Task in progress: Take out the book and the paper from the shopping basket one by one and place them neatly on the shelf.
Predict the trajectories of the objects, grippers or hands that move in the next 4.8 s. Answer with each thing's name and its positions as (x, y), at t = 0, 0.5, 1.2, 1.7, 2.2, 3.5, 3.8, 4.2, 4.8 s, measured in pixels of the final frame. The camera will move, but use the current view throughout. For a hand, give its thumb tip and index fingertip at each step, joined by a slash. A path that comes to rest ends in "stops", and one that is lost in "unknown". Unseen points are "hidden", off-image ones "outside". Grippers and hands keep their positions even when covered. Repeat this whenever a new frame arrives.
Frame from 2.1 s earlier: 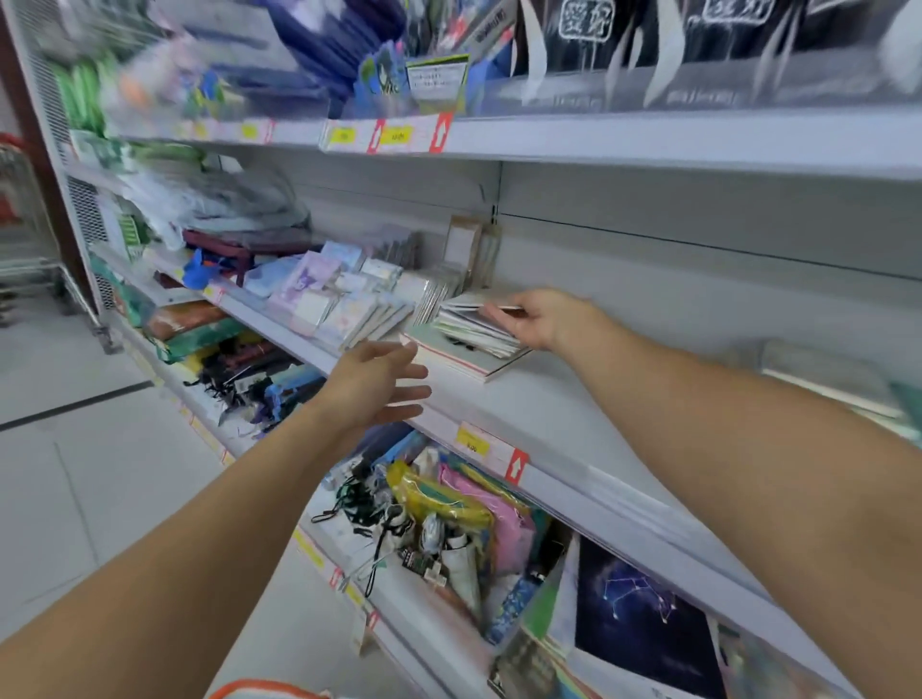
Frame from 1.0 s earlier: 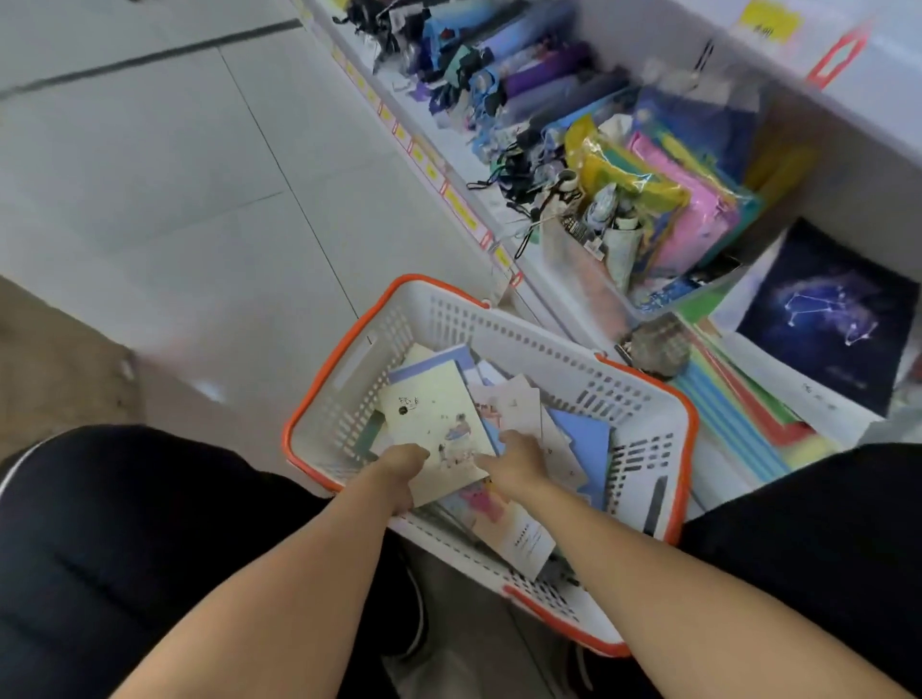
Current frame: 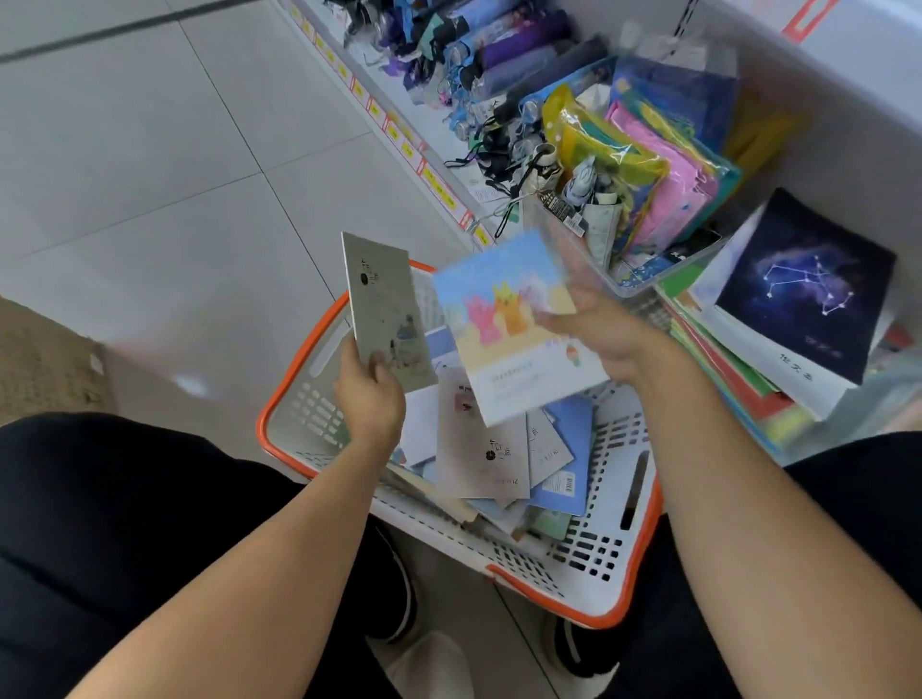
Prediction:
small cream illustrated notebook: (386, 313) (439, 168) outside hidden hidden hidden hidden hidden hidden
small notebook with colorful bunnies: (519, 326) (510, 217) outside outside outside outside outside outside hidden
small pale pink notebook: (480, 435) (480, 435) hidden hidden (483, 430) (401, 334) (414, 228) outside outside
small pale pink notebook: (545, 447) (545, 447) (545, 447) (545, 447) (545, 447) (499, 313) (508, 227) outside outside
left hand: (374, 355)/(369, 326) (448, 250)/(445, 212) outside (549, 22)/(550, 48) (437, 420)/(429, 421) (387, 375)/(382, 356) (421, 293)/(431, 265) (522, 37)/(513, 1) outside
right hand: (531, 319)/(524, 303) (525, 254)/(527, 229) outside outside (496, 447)/(512, 432) (546, 324)/(535, 313) (546, 276)/(535, 260) (644, 90)/(633, 50) outside

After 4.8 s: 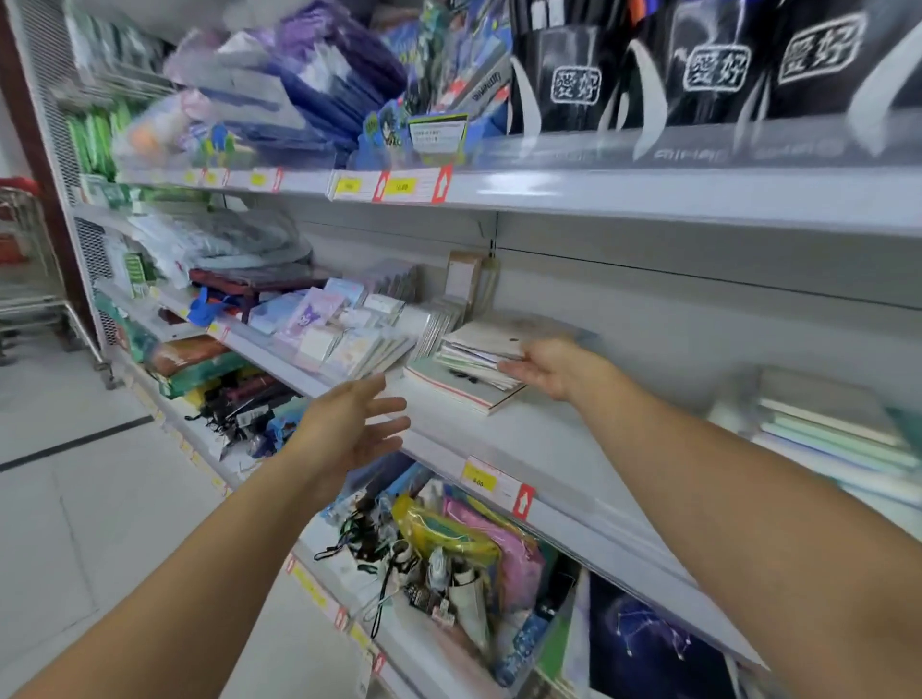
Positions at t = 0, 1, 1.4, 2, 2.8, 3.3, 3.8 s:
small white notebook with blue band: hidden outside outside outside (224, 690) (351, 405) (500, 332)
small purple-framed photo notebook: hidden outside outside outside outside (421, 443) (508, 324)
left hand: (378, 377)/(386, 379) outside outside outside outside/(260, 683) (381, 397)/(399, 390) (391, 381)/(409, 388)
right hand: (520, 351)/(520, 344) outside outside outside outside (467, 479)/(451, 460) (519, 346)/(513, 341)

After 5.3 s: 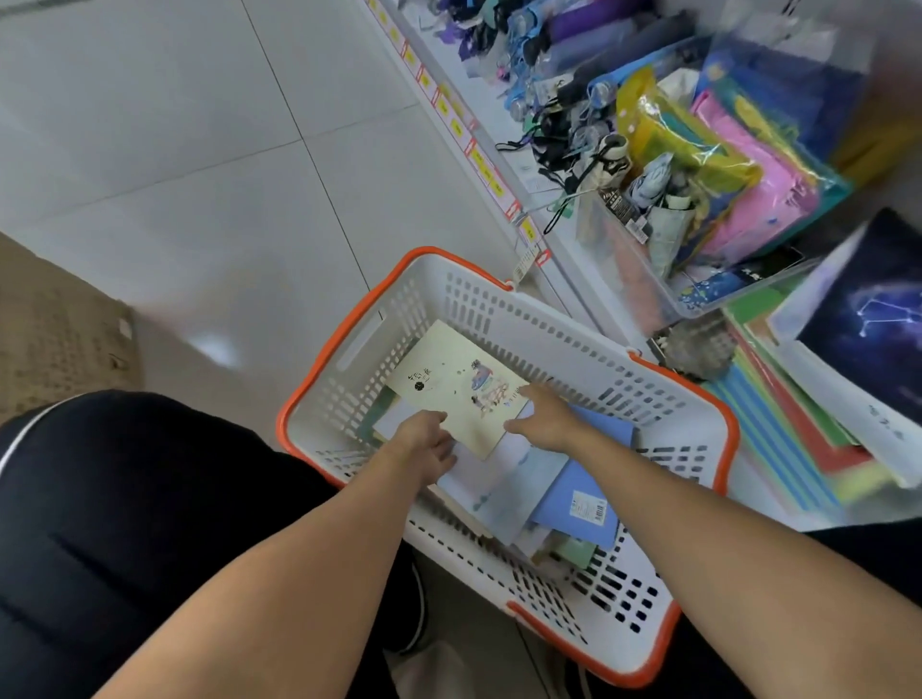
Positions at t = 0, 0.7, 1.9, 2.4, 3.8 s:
small cream illustrated notebook: (460, 386) (481, 322) outside outside outside
gray-blue landscape notebook: (483, 476) (483, 476) (483, 476) (483, 476) (451, 422)
blue astronaut notebook: (583, 483) (583, 483) (583, 483) (583, 483) (555, 465)
left hand: (448, 422)/(449, 425) (467, 350)/(471, 325) outside (592, 179)/(597, 192) (430, 430)/(428, 419)
right hand: (504, 425)/(523, 387) (553, 350)/(553, 341) outside (745, 120)/(738, 124) (586, 467)/(603, 471)

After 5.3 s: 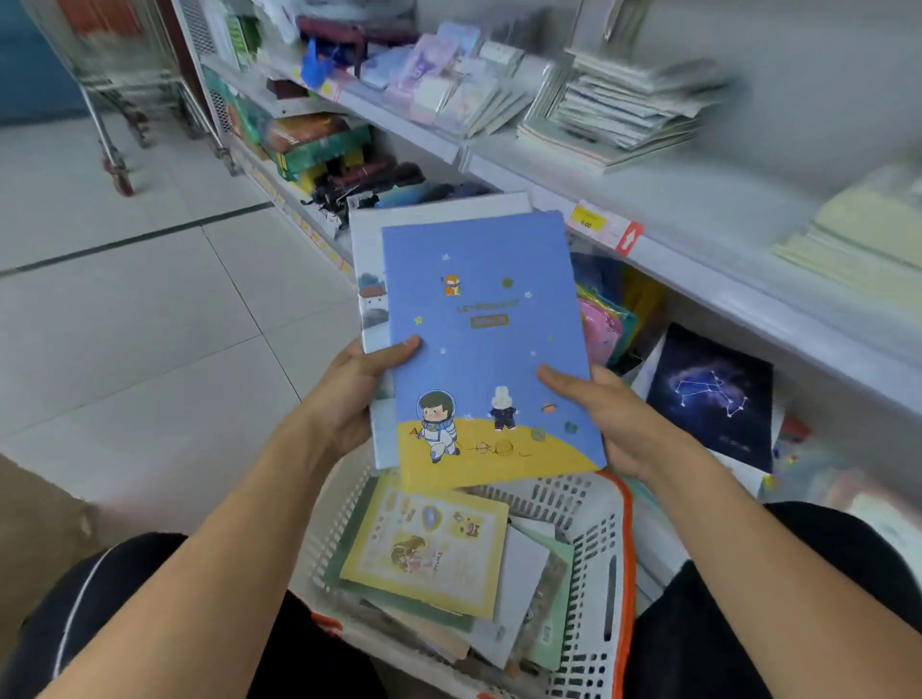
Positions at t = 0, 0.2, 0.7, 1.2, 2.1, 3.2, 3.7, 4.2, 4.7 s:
gray-blue landscape notebook: (375, 317) (430, 280) (687, 196) (715, 163) hidden hidden hidden hidden hidden
blue astronaut notebook: (487, 346) (521, 327) (718, 164) (735, 145) (748, 158) (749, 158) (754, 145) (703, 199) (703, 199)
yellow cartoon notebook: (428, 545) (428, 545) (428, 545) (428, 545) (428, 545) (428, 545) (428, 545) (428, 545) (415, 531)
left hand: (419, 346)/(430, 332) (478, 313)/(466, 288) (621, 127)/(614, 169) (645, 207)/(632, 186) (666, 198)/(636, 177) (666, 193)/(638, 175) (664, 171)/(651, 144) (399, 554)/(393, 571) (409, 565)/(405, 572)
right hand: (542, 375)/(522, 359) (569, 340)/(555, 327) (744, 213)/(738, 181) (685, 186)/(739, 192) (728, 237)/(788, 204) (740, 234)/(734, 226) (719, 191)/(737, 168) (474, 565)/(509, 541) (470, 568)/(481, 582)

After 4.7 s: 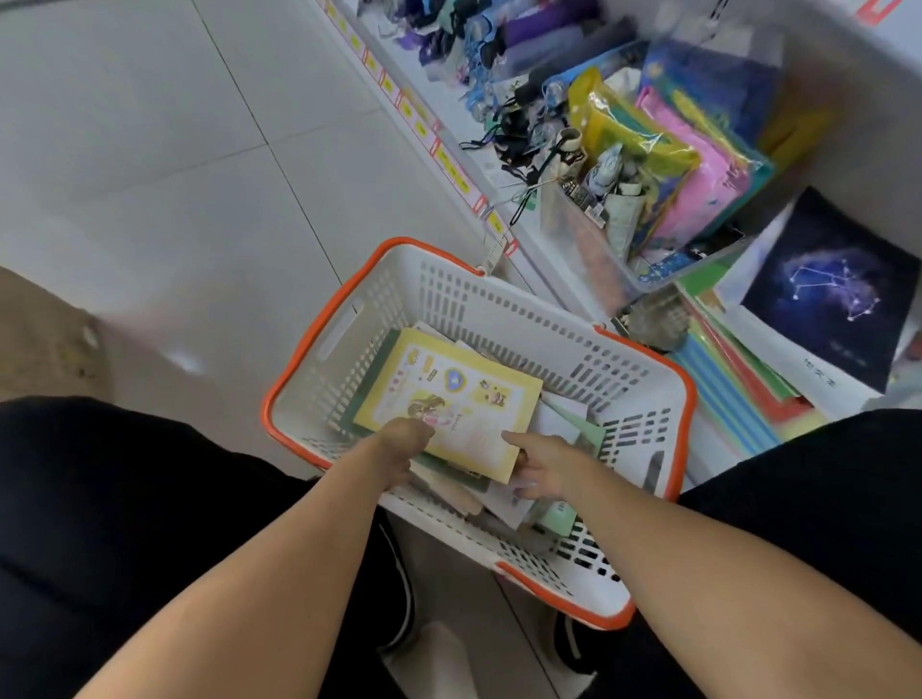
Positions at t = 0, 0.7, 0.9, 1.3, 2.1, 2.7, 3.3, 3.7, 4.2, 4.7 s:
yellow cartoon notebook: (449, 402) (432, 368) (388, 331) (385, 352) (403, 336) (446, 291) (489, 278) (490, 282) (427, 295) (396, 243)
green and white DREAM notebook: (372, 386) (372, 386) (372, 386) (469, 418) (439, 265) (526, 288) (580, 300) (576, 299) (545, 323) (711, 219)
left hand: (433, 429)/(426, 434) (403, 364)/(414, 351) (381, 340)/(384, 326) (374, 363)/(376, 332) (391, 324)/(399, 314) (478, 255)/(522, 270) (497, 250)/(549, 269) (491, 233)/(555, 264) (488, 324)/(516, 315) (340, 214)/(337, 201)
right hand: (496, 439)/(504, 452) (520, 409)/(510, 383) (520, 415)/(536, 415) (486, 428)/(491, 435) (513, 337)/(486, 305) (521, 358)/(556, 327) (607, 331)/(596, 312) (597, 335)/(585, 316) (571, 345)/(564, 326) (772, 250)/(779, 216)

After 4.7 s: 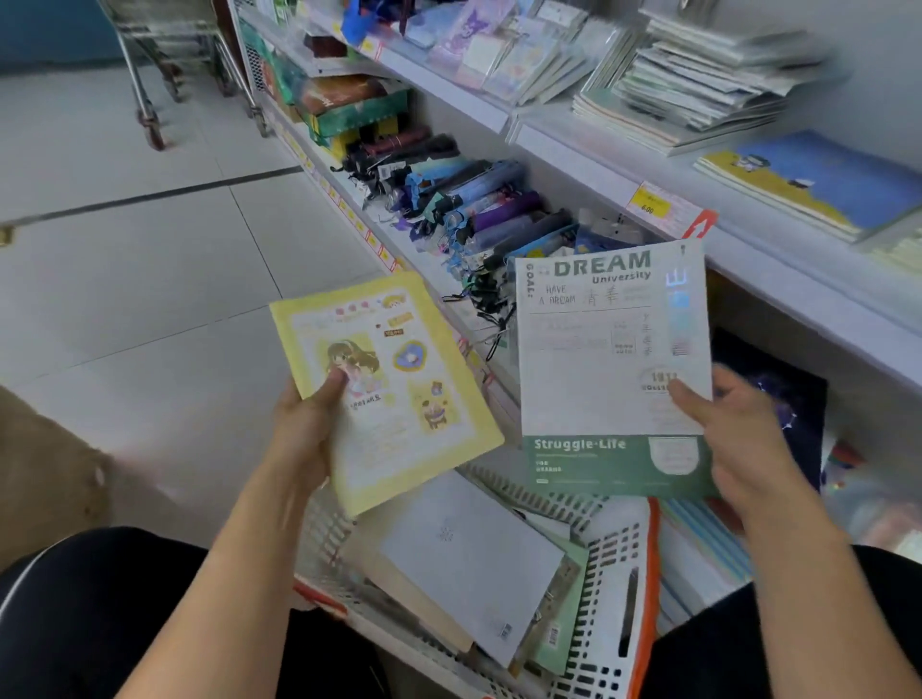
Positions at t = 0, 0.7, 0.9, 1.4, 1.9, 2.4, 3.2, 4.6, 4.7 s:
yellow cartoon notebook: (386, 389) (475, 355) (614, 242) (836, 172) (808, 185) (825, 176) hidden hidden hidden
green and white DREAM notebook: (615, 368) (553, 368) (639, 221) (895, 131) (840, 152) (847, 156) (817, 174) hidden hidden
large plain white notebook: (468, 559) (468, 559) (468, 559) hidden hidden hidden (475, 552) (441, 498) (449, 498)
left hand: (344, 372)/(343, 361) (495, 329)/(496, 307) (564, 149)/(567, 161) (734, 119)/(723, 130) (724, 176)/(710, 173) (749, 191)/(710, 167) (437, 526)/(412, 531) (466, 472)/(477, 500) (432, 500)/(440, 495)
right hand: (664, 387)/(663, 364) (616, 369)/(631, 348) (700, 288)/(675, 263) (899, 173)/(899, 150) (817, 211)/(819, 215) (859, 221)/(850, 212) (501, 543)/(530, 498) (465, 523)/(465, 522) (440, 537)/(454, 547)

